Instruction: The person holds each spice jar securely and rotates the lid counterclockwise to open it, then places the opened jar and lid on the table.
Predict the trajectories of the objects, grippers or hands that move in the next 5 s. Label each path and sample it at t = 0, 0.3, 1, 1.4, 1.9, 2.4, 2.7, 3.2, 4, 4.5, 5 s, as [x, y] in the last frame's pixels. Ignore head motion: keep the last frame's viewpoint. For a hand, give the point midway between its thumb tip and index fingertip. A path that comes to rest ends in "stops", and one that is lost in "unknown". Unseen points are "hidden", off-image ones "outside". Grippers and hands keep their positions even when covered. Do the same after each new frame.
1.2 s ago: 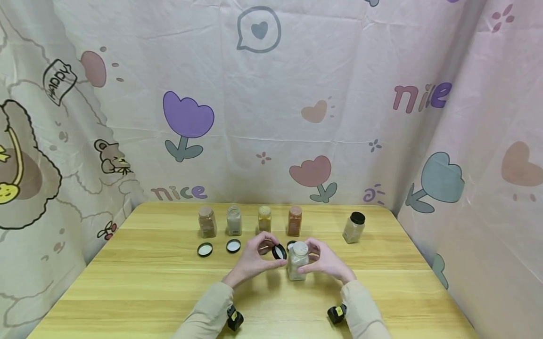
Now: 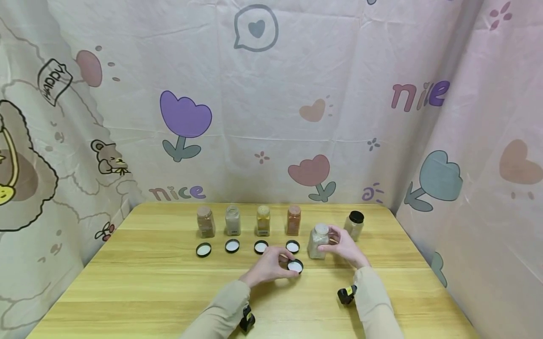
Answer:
glass jar of white spice: [318, 242] [321, 235] [320, 225] stops
black lid with white liner: [295, 266] [300, 265] [309, 259] [315, 253] [319, 249] stops
glass jar of beige spice: [353, 228] [353, 228] [353, 228] [353, 228] [353, 228] [353, 228] [353, 228] [351, 230] [352, 241] [344, 251] [329, 257]
black lid with white liner: [356, 217] [356, 217] [356, 217] [356, 217] [356, 217] [356, 217] [356, 217] [357, 217] [357, 228] [349, 240] [333, 244]
left hand: [292, 272] [296, 271] [307, 262] [312, 255] [314, 250] [312, 248] [311, 248] [305, 250] [286, 249] stops
right hand: [315, 242] [317, 232] [318, 221] [320, 220] [333, 219] [363, 215] [358, 216] [349, 222] [346, 236] [338, 251] [321, 256]

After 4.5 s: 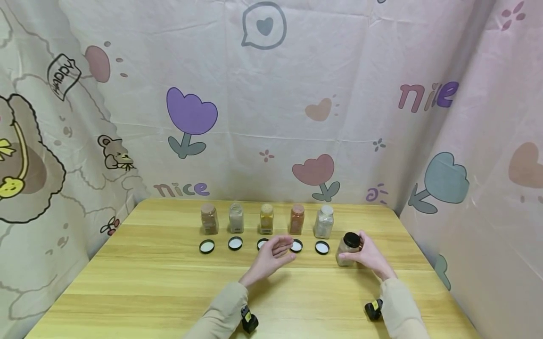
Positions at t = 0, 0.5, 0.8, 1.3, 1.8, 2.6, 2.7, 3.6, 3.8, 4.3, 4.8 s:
glass jar of beige spice: [347, 251] [332, 257] [319, 257] [297, 258] [294, 258] [283, 259] stops
black lid with white liner: [352, 240] [336, 244] [323, 244] [299, 244] [296, 244] [284, 245] stops
right hand: [341, 251] [324, 256] [312, 256] [288, 257] [287, 256] [278, 259] stops

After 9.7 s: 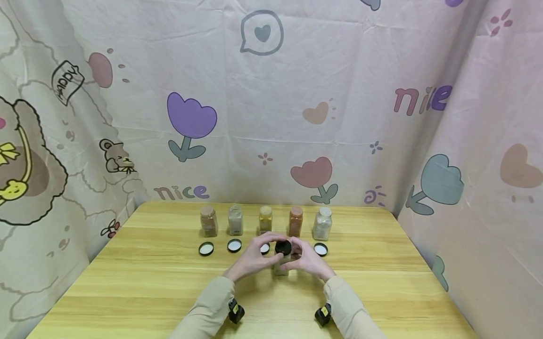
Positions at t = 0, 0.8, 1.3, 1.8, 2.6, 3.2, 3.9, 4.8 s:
glass jar of beige spice: [282, 262] [282, 262] [282, 262] [282, 262] [284, 260] [291, 261] [304, 262] [325, 261]
black lid with white liner: [283, 248] [283, 247] [283, 247] [284, 247] [277, 240] [279, 248] [283, 259] [297, 270]
left hand: [280, 250] [280, 250] [281, 251] [280, 251] [277, 243] [277, 250] [283, 263] [297, 275]
right hand: [275, 262] [276, 262] [275, 261] [275, 261] [277, 263] [286, 265] [301, 268] [320, 265]

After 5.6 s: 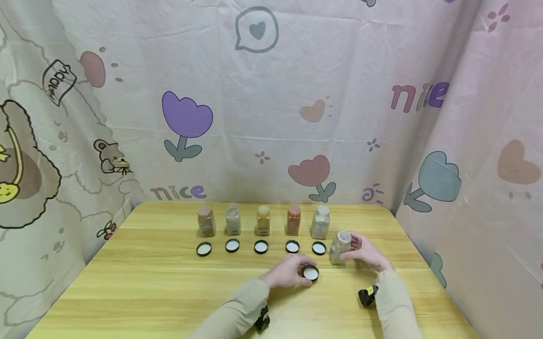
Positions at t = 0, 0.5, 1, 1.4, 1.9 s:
glass jar of beige spice: [340, 248] [345, 233] [345, 227] stops
black lid with white liner: [311, 273] [328, 270] [336, 265] [339, 262] [342, 254]
left hand: [310, 278] [327, 275] [334, 269] [336, 264] [336, 254]
right hand: [336, 250] [340, 234] [342, 226] [348, 227] [359, 231]

